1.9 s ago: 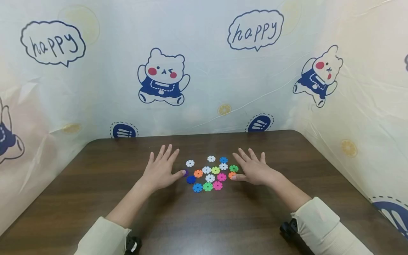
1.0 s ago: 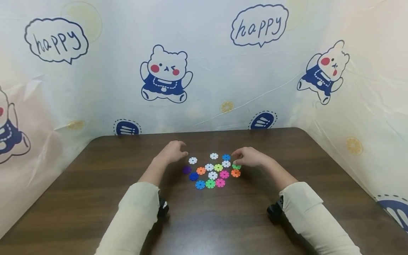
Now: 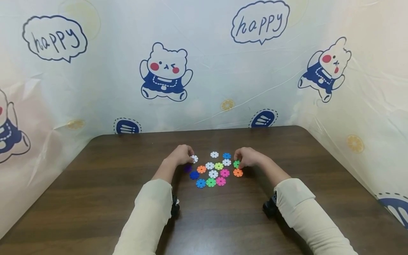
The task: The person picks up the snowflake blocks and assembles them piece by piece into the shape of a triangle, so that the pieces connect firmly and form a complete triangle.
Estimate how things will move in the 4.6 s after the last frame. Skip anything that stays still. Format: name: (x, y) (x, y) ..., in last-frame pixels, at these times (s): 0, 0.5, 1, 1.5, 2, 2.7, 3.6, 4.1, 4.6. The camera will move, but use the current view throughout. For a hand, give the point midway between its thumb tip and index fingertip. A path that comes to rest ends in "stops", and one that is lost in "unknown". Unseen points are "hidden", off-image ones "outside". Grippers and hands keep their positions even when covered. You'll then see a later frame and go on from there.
white snowflake block: (194, 159) (198, 159) (207, 157) (211, 157) (210, 160) (210, 156) (205, 151) stops
green snowflake block: (237, 164) (231, 162) (222, 156) (221, 155) (219, 157) (218, 154) (211, 150) stops
left hand: (188, 159) (191, 157) (200, 158) (203, 159) (204, 164) (204, 159) (196, 154) stops
right hand: (232, 165) (227, 159) (219, 155) (218, 155) (216, 156) (214, 154) (229, 163) (232, 171) (234, 175)

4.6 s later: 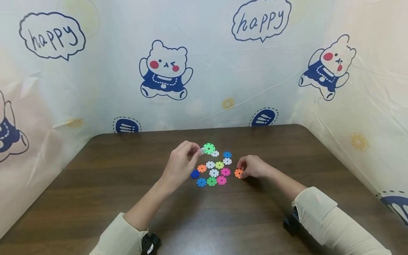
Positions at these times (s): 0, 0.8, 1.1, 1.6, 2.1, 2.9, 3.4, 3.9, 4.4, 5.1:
white snowflake block: (203, 151) (203, 156) (206, 158) (207, 159) (208, 158) (205, 156) (203, 157) (196, 150) stops
green snowflake block: (209, 149) (211, 154) (213, 157) (215, 157) (216, 157) (214, 155) (211, 155) (203, 149) stops
orange snowflake block: (239, 174) (232, 158) (229, 153) (226, 155) (225, 154) (222, 153) (219, 154) (213, 146) stops
right hand: (234, 174) (229, 158) (227, 153) (223, 154) (222, 154) (219, 153) (218, 154) (221, 152) stops

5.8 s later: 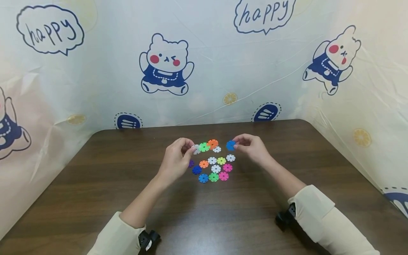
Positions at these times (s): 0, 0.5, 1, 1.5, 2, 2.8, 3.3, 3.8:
blue snowflake block: (231, 145) (228, 145) (227, 145) (225, 146) (225, 144) (221, 137) (219, 141) (218, 143)
right hand: (228, 144) (226, 144) (223, 143) (222, 145) (221, 144) (217, 138) (215, 141) (215, 142)

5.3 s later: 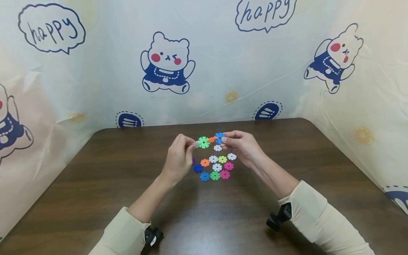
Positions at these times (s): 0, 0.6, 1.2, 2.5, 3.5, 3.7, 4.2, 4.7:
green snowflake block: (203, 142) (201, 143) (195, 149) (191, 150) (191, 152) (193, 152) stops
orange snowflake block: (212, 140) (210, 141) (206, 146) (203, 146) (203, 149) (206, 150) stops
blue snowflake block: (220, 138) (219, 140) (214, 146) (211, 145) (211, 148) (213, 149) stops
white snowflake block: (232, 157) (232, 157) hidden (231, 156) (228, 145) (226, 146) stops
left hand: (189, 145) (188, 138) (201, 147) (199, 149) (198, 152) stops
right hand: (216, 137) (216, 139) (211, 145) (225, 157) (226, 145) (224, 145) stops

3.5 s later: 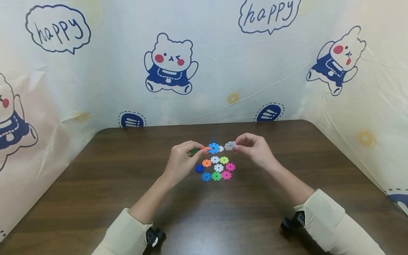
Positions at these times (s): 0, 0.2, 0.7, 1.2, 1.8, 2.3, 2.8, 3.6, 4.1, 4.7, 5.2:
white snowflake block: hidden hidden hidden hidden hidden hidden hidden (194, 109) (210, 103) (201, 105) (201, 108)
green snowflake block: (194, 152) (196, 152) (197, 152) (197, 153) (194, 152) (195, 152) (192, 151) (200, 115) (212, 112) (203, 114) (202, 117)
orange snowflake block: (206, 149) (208, 150) (209, 150) (209, 151) (207, 151) (208, 152) (205, 151) (206, 122) (213, 120) (203, 122) (202, 126)
blue snowflake block: (214, 148) (216, 149) (217, 149) (217, 151) (215, 150) (216, 150) (213, 150) (212, 129) (214, 130) (205, 132) (203, 135)
white snowflake block: (231, 146) (229, 146) (228, 146) (227, 146) (224, 148) (224, 148) (221, 148) (219, 134) (216, 138) (207, 139) (204, 143)
left hand: (200, 152) (201, 152) (202, 153) (203, 153) (203, 152) (203, 153) (198, 151) (209, 135) (208, 135) (199, 137) (196, 139)
right hand: (228, 145) (227, 146) (226, 146) (225, 146) (221, 148) (221, 149) (219, 147) (215, 138) (211, 144) (209, 148) (222, 165)

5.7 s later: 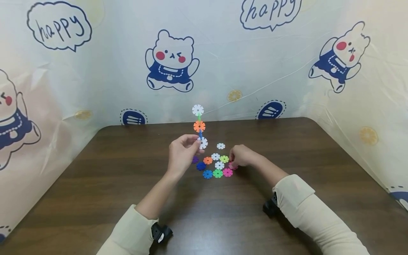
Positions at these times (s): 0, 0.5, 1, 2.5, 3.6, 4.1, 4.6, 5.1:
pink snowflake block: (233, 165) (231, 158) (220, 146) (215, 146) stops
yellow-green snowflake block: (224, 159) (224, 159) (224, 159) (224, 159) (224, 159) (226, 154) (226, 139) (223, 142)
right hand: (225, 165) (226, 156) (217, 145) (212, 151) (217, 159) (222, 152) (224, 138) (221, 140)

